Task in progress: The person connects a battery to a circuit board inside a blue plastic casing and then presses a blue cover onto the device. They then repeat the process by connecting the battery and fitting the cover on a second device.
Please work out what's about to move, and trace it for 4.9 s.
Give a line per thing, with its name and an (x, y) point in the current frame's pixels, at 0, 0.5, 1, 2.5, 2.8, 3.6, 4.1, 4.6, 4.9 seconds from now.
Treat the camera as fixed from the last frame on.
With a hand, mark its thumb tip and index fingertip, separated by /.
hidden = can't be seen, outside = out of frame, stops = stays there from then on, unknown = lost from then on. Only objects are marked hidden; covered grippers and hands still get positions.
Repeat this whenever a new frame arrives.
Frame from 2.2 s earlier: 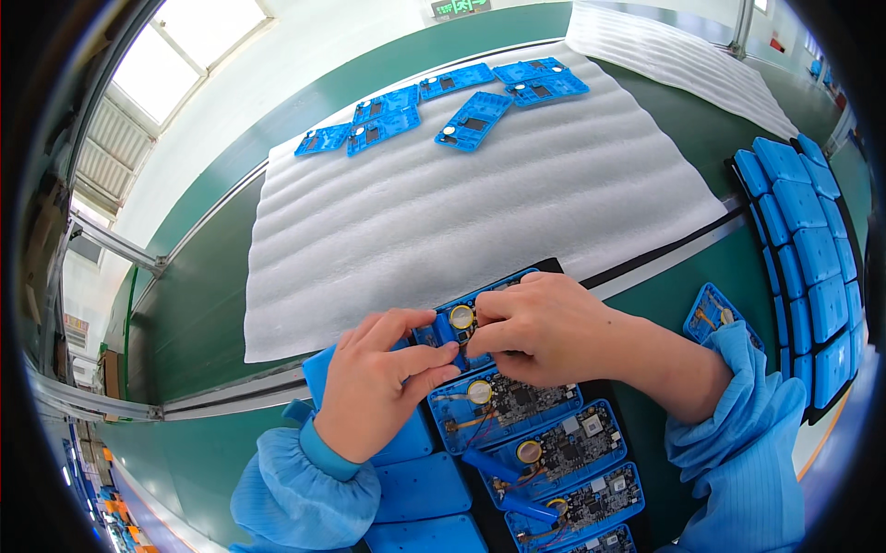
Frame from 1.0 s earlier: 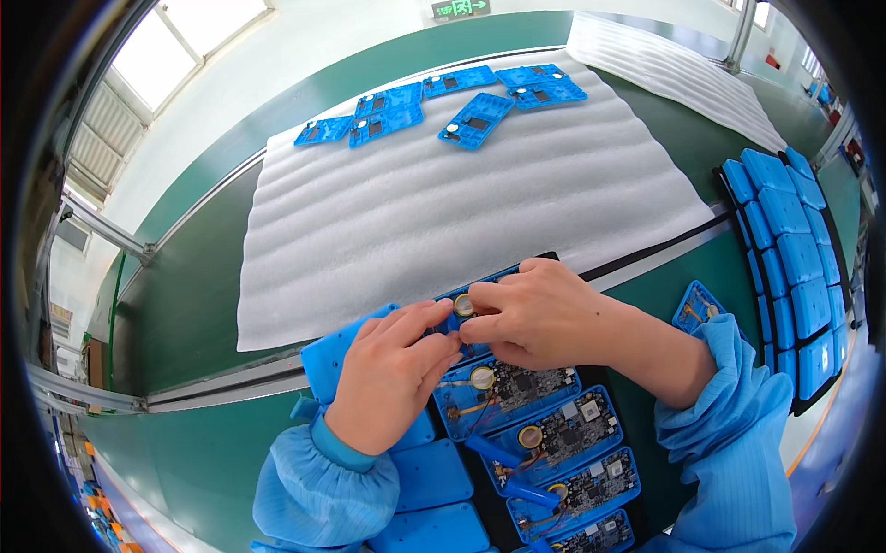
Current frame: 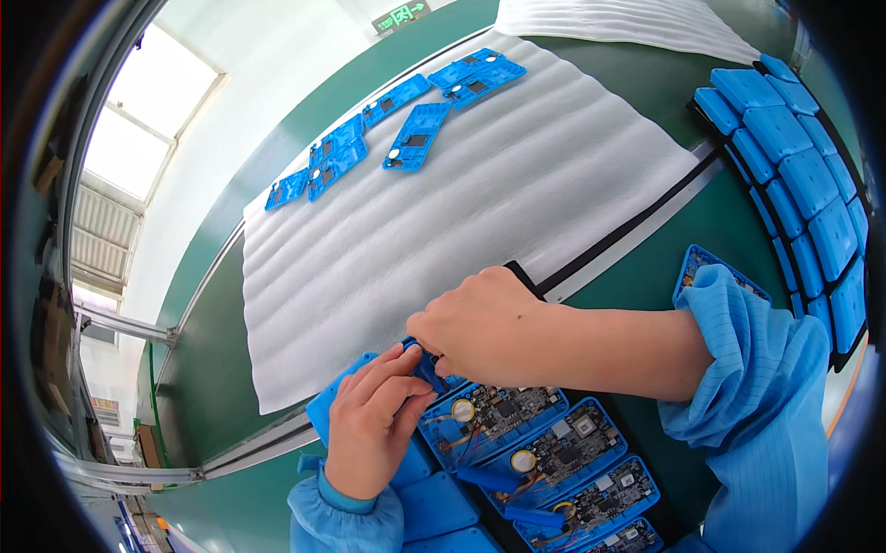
blue plastic cover: (417, 137) (410, 139) (410, 160) (461, 343) (463, 343) (459, 319) stops
small black hand tool: hidden hidden (451, 148) (530, 301) (535, 305) (522, 276) (520, 275) (521, 276) (523, 284)
left hand: (427, 396)/(419, 388) (432, 393)/(433, 378) (440, 396)/(444, 380) (433, 398)/(412, 338) (442, 398)/(419, 333) (422, 377)/(409, 303) (412, 384)/(400, 301) (421, 377)/(406, 297) (422, 375)/(405, 300)
right hand: (446, 368)/(443, 337) (404, 181)/(433, 171) (415, 165)/(437, 175) (518, 359)/(467, 298) (513, 349)/(469, 283) (516, 322)/(478, 261) (520, 310)/(460, 259) (517, 317)/(471, 262) (519, 321)/(475, 265)

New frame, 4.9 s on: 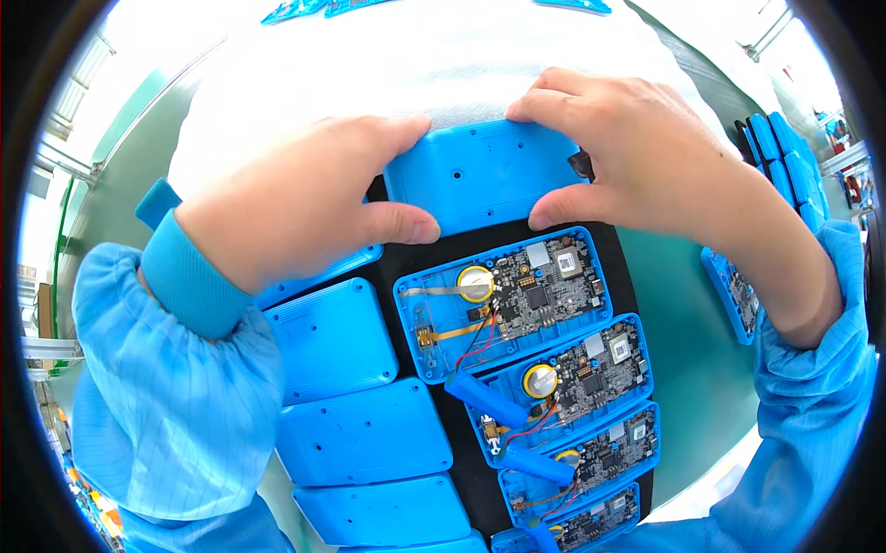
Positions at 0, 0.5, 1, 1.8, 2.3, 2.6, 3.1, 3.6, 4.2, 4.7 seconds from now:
blue plastic cover: (485, 174) (483, 172) (506, 107) (491, 109) (490, 108) (491, 111) (482, 114) (482, 114) (484, 185) (484, 185)
small black hand tool: (581, 165) (585, 155) (628, 131) (582, 159) (581, 159) (580, 161) (570, 162) (588, 155) (581, 183) (578, 181)
left hand: (412, 232)/(421, 130) (410, 227)/(426, 116) (370, 130)/(363, 70) (425, 233)/(412, 188) (351, 246)/(401, 212) (371, 258)/(409, 220) (346, 272)/(394, 218) (349, 266)/(395, 217) (395, 203)/(397, 128) (436, 252)/(431, 143)
right hand: (554, 206)/(534, 122) (557, 204)/(528, 115) (572, 173)/(559, 78) (515, 166)/(544, 115) (517, 166)/(544, 117) (515, 169)/(543, 120) (509, 174)/(538, 116) (528, 170)/(541, 104) (542, 224)/(515, 123) (545, 226)/(517, 127)

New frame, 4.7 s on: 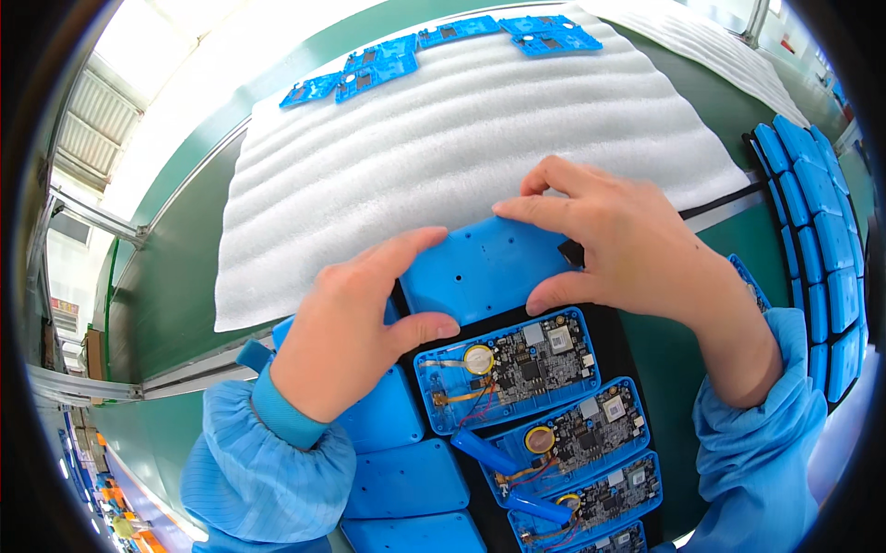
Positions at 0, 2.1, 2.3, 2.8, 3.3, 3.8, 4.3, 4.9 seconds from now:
blue plastic cover: (486, 271) (498, 343) (471, 343) (478, 342) (481, 264) (477, 246) stops
blue casing with circuit board: hidden (499, 361) (468, 363) (473, 373) (479, 321) (484, 274) (482, 268) (480, 268)
small black hand tool: (572, 253) hidden hidden hidden hidden (628, 206) hidden hidden
left hand: (449, 333)/(436, 238) (461, 375)/(451, 330) (452, 378)/(434, 322) (455, 378)/(448, 348) (440, 279)/(415, 229) (443, 300)/(442, 237) (451, 291)/(446, 236) (447, 287)/(449, 235)
right hand: (546, 297)/(510, 212) (546, 344)/(539, 304) (504, 365)/(479, 315) (476, 383)/(459, 343) (545, 256)/(545, 178) (624, 210)/(619, 191) (574, 252)/(561, 232) (575, 248)/(562, 231)

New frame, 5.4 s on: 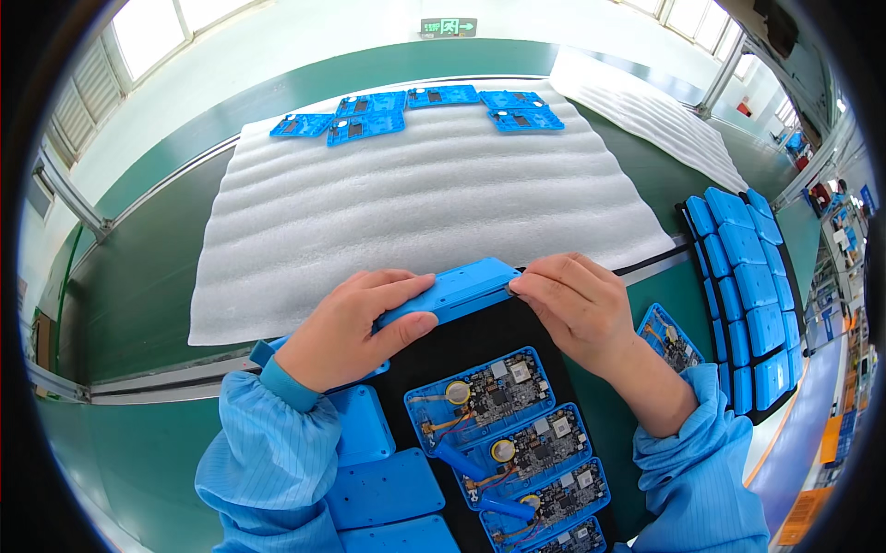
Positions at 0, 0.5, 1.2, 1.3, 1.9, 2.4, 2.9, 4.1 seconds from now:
blue plastic cover: (448, 289) (446, 288) (454, 280) (456, 283) (469, 318) (465, 316) (454, 311) (517, 265)
blue casing with circuit board: (455, 307) (454, 306) (460, 294) (463, 301) (471, 337) (467, 334) (458, 327) hidden
left hand: (431, 323)/(428, 282) (436, 321)/(433, 284) (432, 308)/(431, 281) (435, 313)/(434, 281) (430, 347)/(444, 310) (436, 341)/(444, 311) (439, 335)/(451, 308) (475, 273)/(468, 271)
right hand: (526, 293)/(518, 281) (504, 307)/(494, 291) (540, 278)/(525, 271) (551, 287)/(534, 280) (555, 318)/(550, 304) (544, 329)/(530, 312) (546, 318)/(536, 317) (567, 259)/(566, 254)

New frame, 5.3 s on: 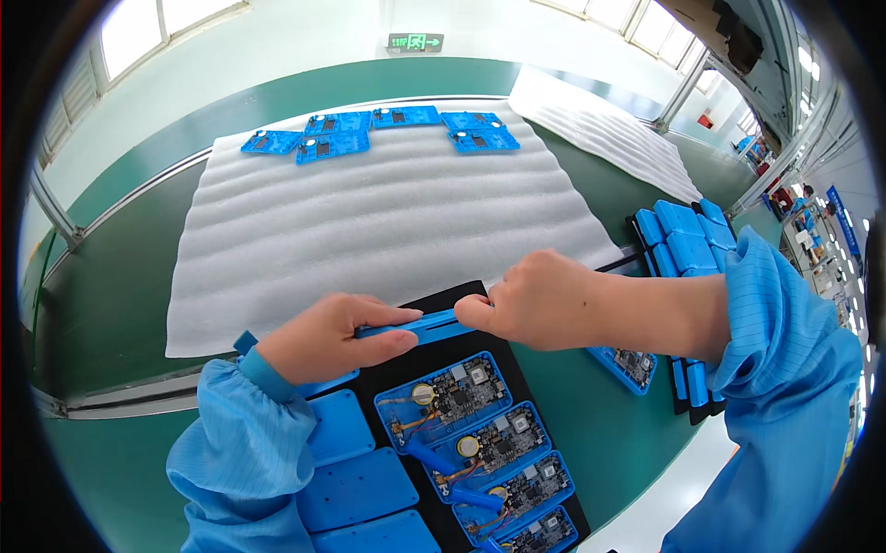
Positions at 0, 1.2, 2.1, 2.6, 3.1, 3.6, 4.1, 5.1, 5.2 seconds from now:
blue plastic cover: (426, 321) (428, 328) (428, 332) (436, 337) (440, 346) (444, 355) (410, 354) (409, 345) (416, 341)
blue casing with circuit board: (431, 335) (431, 349) (436, 351) (438, 352) (442, 359) (446, 367) (411, 367) (406, 332) (409, 322)
small black hand tool: hidden hidden (461, 294) (515, 318) hidden hidden hidden hidden hidden
left hand: (407, 340)/(416, 324) (414, 358)/(419, 328) (411, 385)/(396, 314) (408, 365)/(413, 331) (400, 381)/(415, 343) (407, 385)/(427, 350) (408, 372)/(416, 323) (416, 359)/(414, 320) (415, 349)/(406, 313)
right hand: (494, 320)/(489, 309) (484, 339)/(483, 331) (474, 338)/(465, 294) (511, 330)/(510, 317) (507, 352)/(511, 341) (496, 363)/(499, 351) (443, 360)/(447, 346) (456, 342)/(445, 328) (443, 335)/(439, 316)

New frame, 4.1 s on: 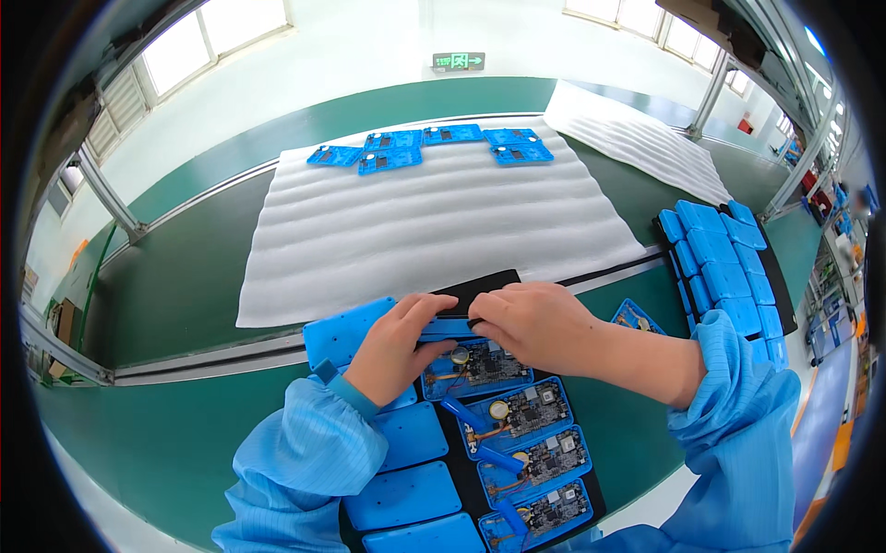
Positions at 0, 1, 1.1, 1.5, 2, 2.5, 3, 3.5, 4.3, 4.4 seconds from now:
blue plastic cover: (451, 325) (452, 321) (458, 317) (471, 319) (477, 320) (466, 298) (459, 303) (467, 299) (462, 297) (461, 295)
blue casing with circuit board: (451, 336) (449, 309) (452, 300) (457, 296) (465, 298) (467, 305) (470, 311) (473, 318) (466, 307) (465, 306)
small black hand tool: hidden hidden hidden hidden (474, 300) (486, 273) (477, 289) (526, 295) hidden hidden
left hand: (449, 343)/(458, 300) (457, 332)/(456, 298) (456, 323)/(450, 292) (440, 321)/(445, 308) (446, 318)/(439, 307) (442, 320)/(438, 275) (430, 332)/(441, 275) (429, 332)/(439, 290) (429, 323)/(438, 302) (434, 324)/(437, 305)
right hand: (477, 329)/(482, 318) (492, 320)/(482, 307) (480, 313)/(478, 297) (468, 309)/(478, 297) (480, 307)/(494, 304) (484, 325)/(487, 267) (483, 329)/(484, 282) (529, 303)/(522, 293) (515, 292)/(511, 285) (513, 290)/(510, 282)

